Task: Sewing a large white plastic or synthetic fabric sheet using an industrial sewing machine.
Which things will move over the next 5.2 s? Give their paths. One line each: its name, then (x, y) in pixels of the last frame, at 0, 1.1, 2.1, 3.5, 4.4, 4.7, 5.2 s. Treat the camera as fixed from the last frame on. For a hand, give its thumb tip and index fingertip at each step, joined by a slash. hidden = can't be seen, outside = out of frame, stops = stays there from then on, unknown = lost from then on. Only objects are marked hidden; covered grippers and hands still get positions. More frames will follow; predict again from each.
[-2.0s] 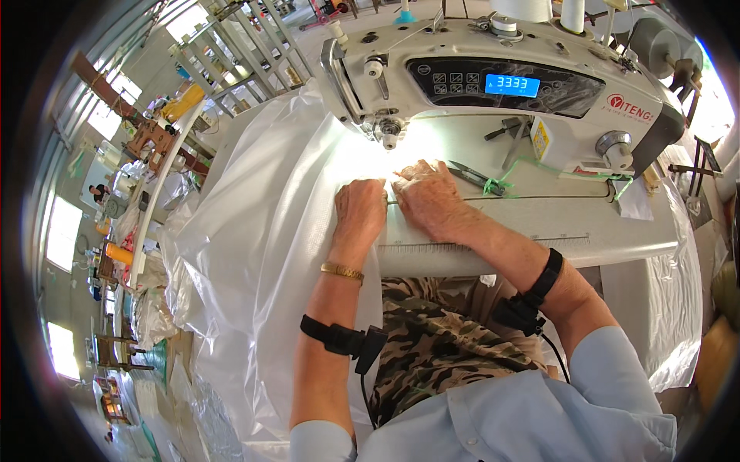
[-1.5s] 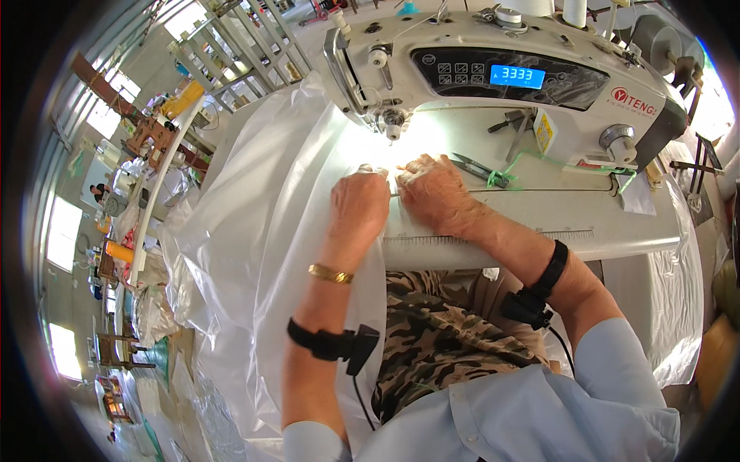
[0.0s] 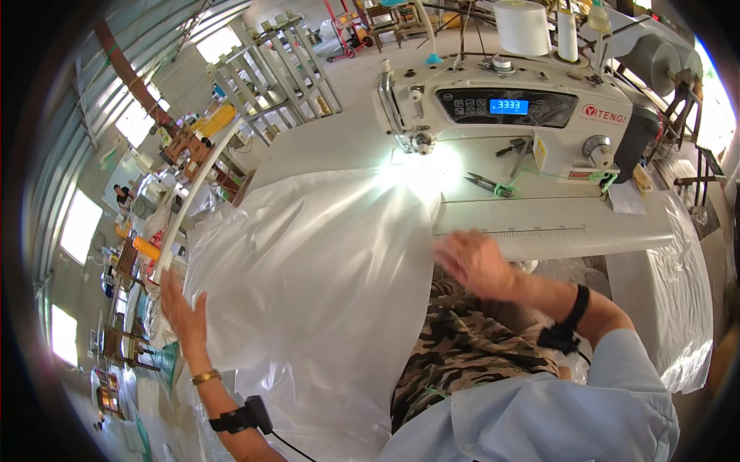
large white plastic sheet: (318, 271) (307, 271) (326, 252) (325, 268) (340, 272) stops
left hand: (196, 295)/(172, 269) (435, 192)/(427, 188) (426, 191)/(422, 187) (444, 214)/(440, 212) (385, 205)/(369, 188) (400, 216)/(387, 188) (402, 219)/(395, 191)
right hand: (445, 259)/(442, 250) (681, 110)/(690, 101) (664, 93)/(658, 89) (481, 209)/(468, 194) (501, 281)/(498, 277) (487, 327)/(487, 323) (441, 208)/(429, 200)

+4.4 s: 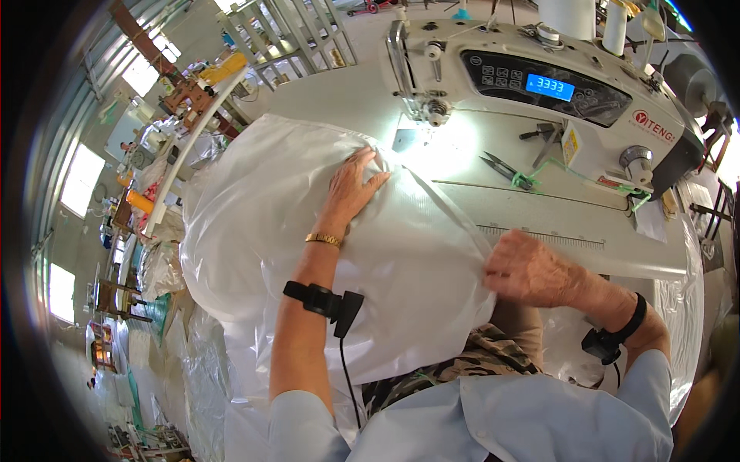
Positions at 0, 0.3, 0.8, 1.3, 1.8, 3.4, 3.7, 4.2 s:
large white plastic sheet: (324, 248) (325, 247) (329, 246) (325, 248) (333, 243) (333, 223) (333, 212) (332, 211)
left hand: (385, 175)/(369, 153) (399, 190)/(388, 156) (402, 195)/(397, 161) (401, 193)/(405, 174) (442, 190)/(406, 163) (440, 163)/(420, 130) (433, 166)/(421, 134) (439, 163)/(423, 133)
right hand: (503, 285)/(499, 281) (477, 334)/(478, 330) (448, 188)/(435, 177) (466, 192)/(479, 189) (467, 177)/(479, 179) (450, 136)/(435, 138) (478, 143)/(469, 133) (507, 5)/outside

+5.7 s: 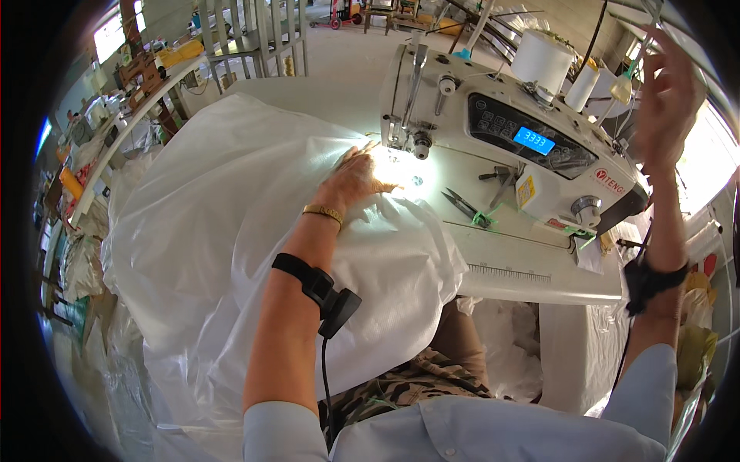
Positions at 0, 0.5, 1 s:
right hand: (637, 59)/(642, 32) (408, 207)/(403, 192) (395, 213)/(397, 190)

